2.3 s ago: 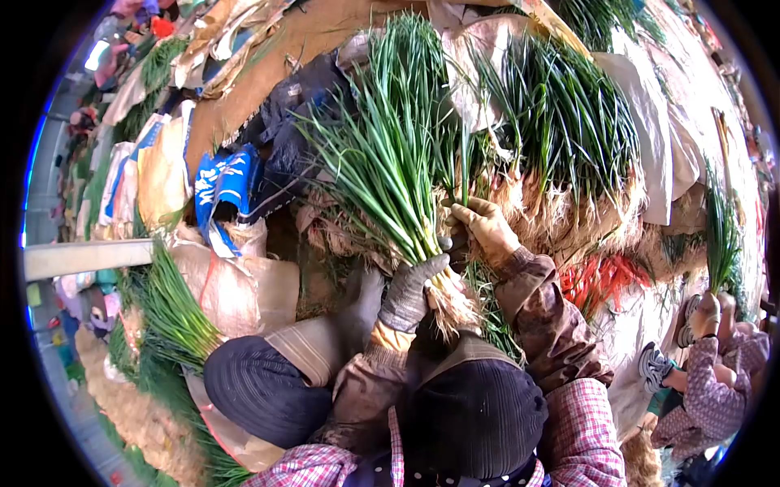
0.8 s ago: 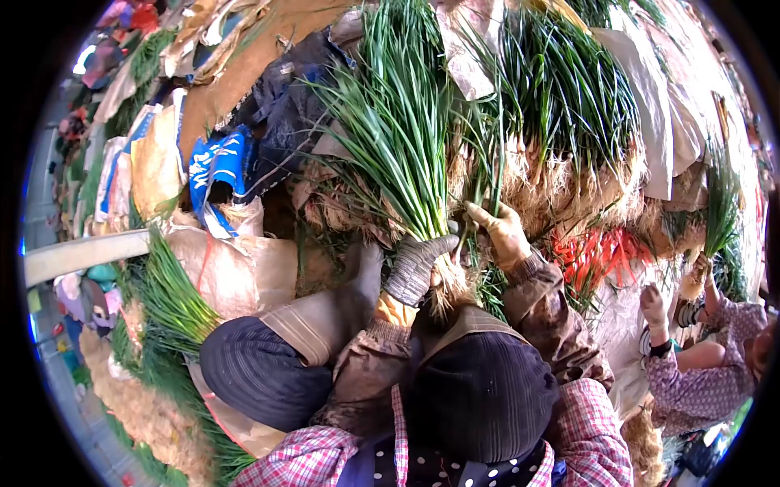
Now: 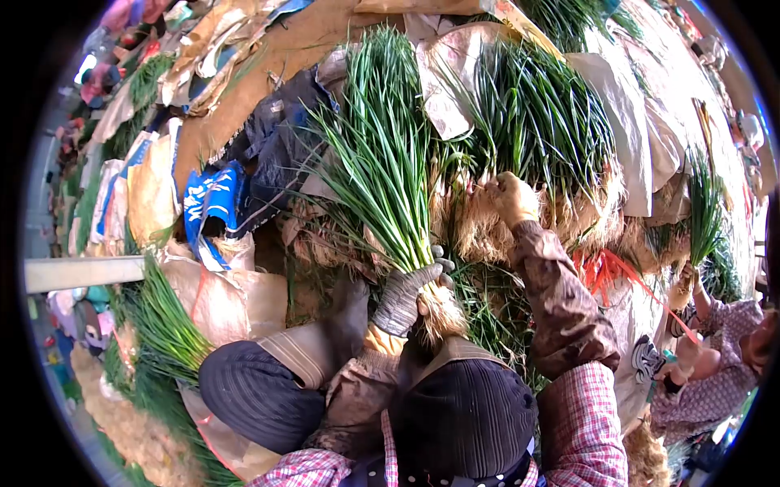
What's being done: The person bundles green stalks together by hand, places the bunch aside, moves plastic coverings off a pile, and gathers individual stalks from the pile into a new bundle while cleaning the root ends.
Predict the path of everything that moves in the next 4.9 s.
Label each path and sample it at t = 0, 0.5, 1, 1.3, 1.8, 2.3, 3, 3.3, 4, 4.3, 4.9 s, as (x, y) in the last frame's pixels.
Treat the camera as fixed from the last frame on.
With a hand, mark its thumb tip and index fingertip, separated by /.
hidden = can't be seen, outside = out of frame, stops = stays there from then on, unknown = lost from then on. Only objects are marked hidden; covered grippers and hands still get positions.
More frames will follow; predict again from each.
bunch of green stalks with roots: (392, 209) (390, 219) (392, 216) (386, 211) (388, 213) (393, 213) (396, 211) (397, 218) (395, 216) (408, 220) (410, 217)
left hand: (441, 268)/(438, 249) (440, 267)/(442, 258) (443, 266)/(442, 257) (434, 265)/(431, 254) (437, 268)/(428, 266) (437, 267)/(436, 255) (441, 269)/(442, 263) (442, 268)/(442, 262) (432, 277)/(427, 262) (445, 276)/(447, 273) (453, 277)/(454, 259)
right hand: (491, 191)/(499, 181) (465, 250)/(466, 237) (446, 228)/(438, 228) (442, 249)/(442, 248) (439, 265)/(444, 238) (470, 229)/(470, 229) (458, 230)/(460, 227) (444, 250)/(441, 252) (451, 244)/(456, 239) (447, 260)/(447, 258) (497, 227)/(504, 233)

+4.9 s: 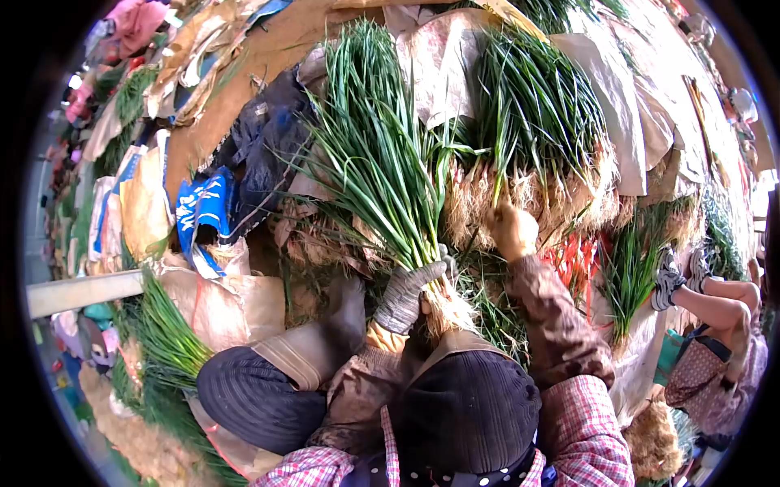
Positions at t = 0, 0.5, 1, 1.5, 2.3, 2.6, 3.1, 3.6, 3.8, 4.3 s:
bunch of green stalks with roots: (396, 209) (401, 216) (401, 210) (396, 215) (398, 210) (403, 210) (361, 208) (391, 211) (385, 208) (394, 213)
left hand: (444, 268)/(445, 250) (443, 268)/(439, 252) (426, 268)/(419, 263) (425, 269)/(424, 248) (440, 279)/(437, 262) (439, 269)/(445, 265) (407, 275)/(417, 253) (436, 267)/(436, 241) (430, 265)/(437, 250) (441, 271)/(439, 257)
right hand: (488, 214)/(496, 220) (452, 232)/(441, 231) (437, 274)/(441, 273) (464, 254)/(470, 245) (441, 242)/(448, 245) (447, 238)/(443, 244) (488, 252)/(495, 235) (466, 265)/(462, 258) (497, 170)/(506, 172) (455, 239)/(459, 236)

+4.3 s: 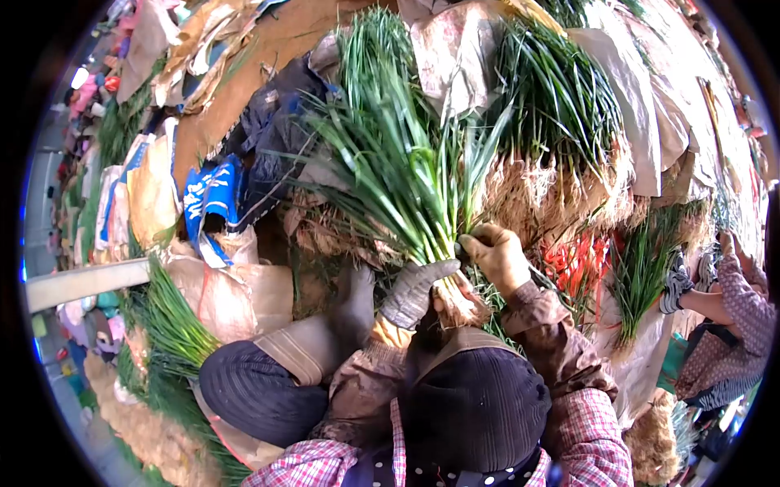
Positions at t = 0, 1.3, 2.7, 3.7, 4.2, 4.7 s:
bunch of green stalks with roots: (408, 205) (384, 194) (385, 195) (403, 205) (397, 198) (401, 206)
left hand: (455, 266)/(453, 251) (420, 277)/(429, 237) (437, 253)/(440, 232) (438, 258)/(445, 243) (442, 252)/(447, 233) (448, 261)/(451, 246)
right hand: (470, 233)/(473, 230) (458, 240)/(467, 230) (485, 203)/(491, 198) (449, 242)/(444, 242) (507, 165)/(514, 166) (471, 246)/(468, 248)

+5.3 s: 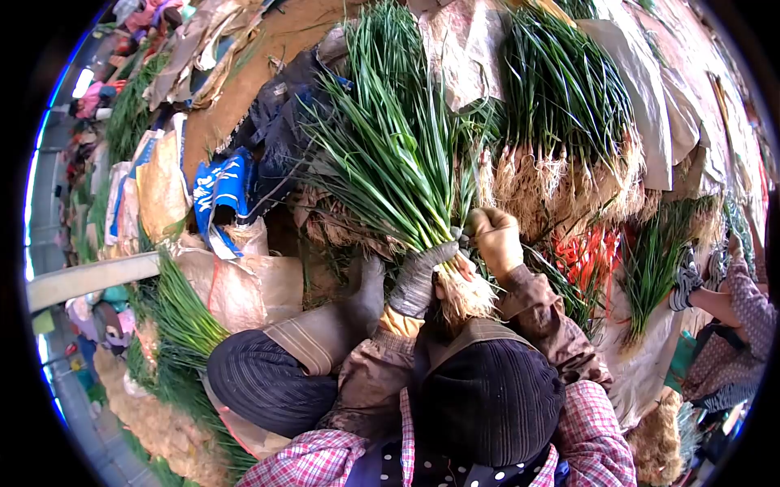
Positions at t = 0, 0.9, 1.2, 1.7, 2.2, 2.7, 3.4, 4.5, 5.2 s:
bunch of green stalks with roots: (408, 197) (411, 200) (412, 198) (419, 194) (397, 187) (405, 191) (409, 190) (419, 194) (417, 184)
left hand: (455, 247)/(462, 238) (458, 250)/(460, 238) (462, 254)/(459, 240) (464, 257)/(462, 246) (442, 235)/(446, 211) (458, 247)/(461, 238) (455, 250)/(460, 228) (460, 248)/(461, 238) (453, 247)/(460, 227)
right hand: (475, 211)/(472, 218) (475, 208)/(474, 209) (489, 240)/(488, 243) (472, 217)/(479, 221) (520, 137)/(530, 140) (487, 196)/(493, 194) (476, 254)/(478, 251) (491, 207)/(484, 213) (474, 245)/(476, 238)

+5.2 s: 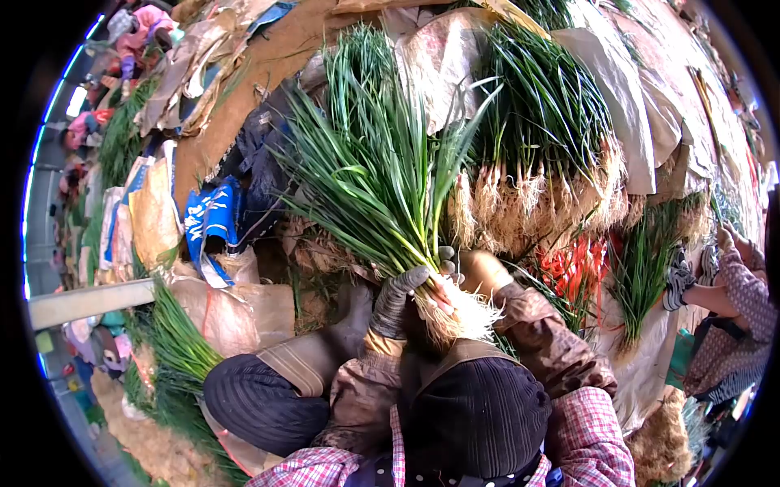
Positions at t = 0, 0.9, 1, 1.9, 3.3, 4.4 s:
bunch of green stalks with roots: (392, 213) (402, 220) (400, 220) (395, 226) (380, 224) (385, 216)
left hand: (429, 272)/(437, 252) (442, 280)/(444, 267) (441, 279)/(443, 266) (436, 276)/(445, 258) (424, 267)/(431, 246) (425, 270)/(437, 244)
right hand: (457, 266)/(459, 259) (458, 254)/(461, 249) (459, 254)/(463, 252) (464, 287)/(470, 280) (468, 222)/(473, 221) (492, 149)/(503, 151)

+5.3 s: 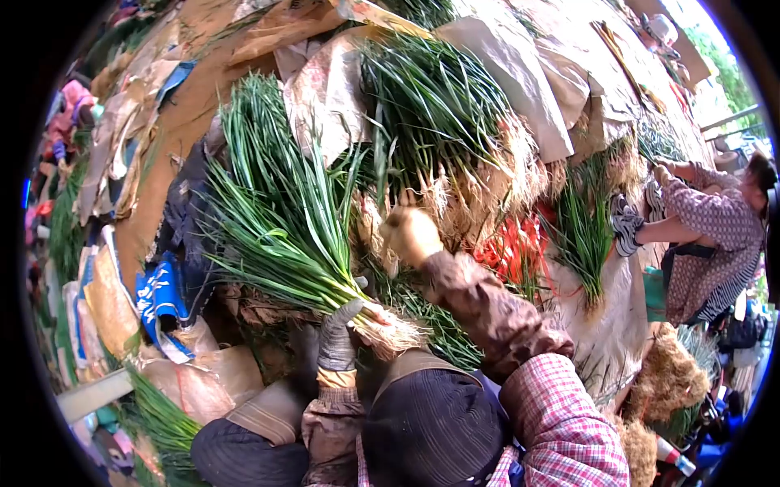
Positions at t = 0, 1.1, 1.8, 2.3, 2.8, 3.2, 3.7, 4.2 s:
left hand: (359, 311)/(361, 292) (353, 300)/(363, 277) (361, 304)/(365, 287) (361, 307)/(368, 293) (358, 306)/(366, 291) (363, 303)/(360, 296) (342, 312)/(350, 283) (349, 301)/(362, 283)
right hand: (380, 230)/(388, 225) (402, 206)/(409, 204) (381, 248)/(390, 241) (382, 269)/(378, 277) (374, 259)/(371, 257) (373, 263)/(371, 240) (405, 265)/(406, 267) (398, 234)/(404, 235)

